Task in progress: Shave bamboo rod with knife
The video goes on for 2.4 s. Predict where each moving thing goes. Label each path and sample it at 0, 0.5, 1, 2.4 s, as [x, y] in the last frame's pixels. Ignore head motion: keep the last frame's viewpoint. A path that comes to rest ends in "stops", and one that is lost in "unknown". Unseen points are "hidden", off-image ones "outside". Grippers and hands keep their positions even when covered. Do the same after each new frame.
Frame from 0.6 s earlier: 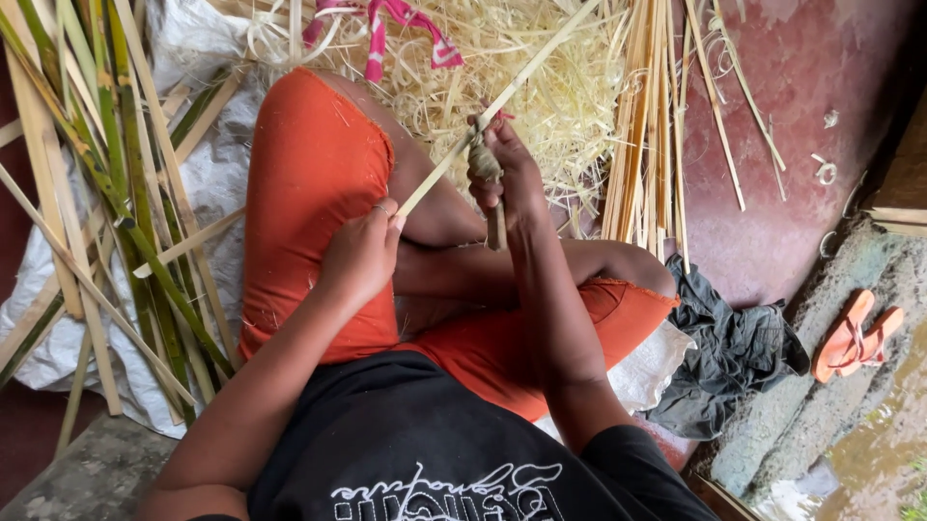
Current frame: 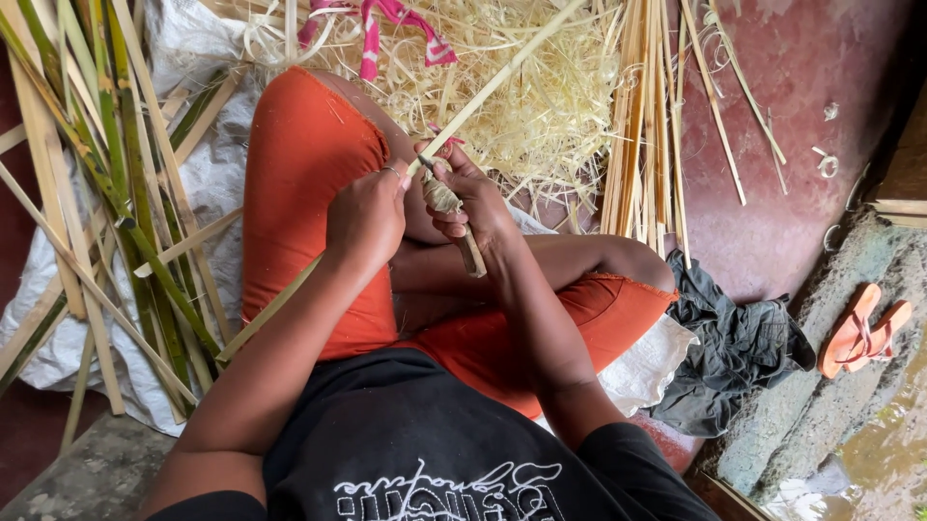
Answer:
thin pale bamboo strip: [449, 130] [471, 98] [467, 100] [472, 106]

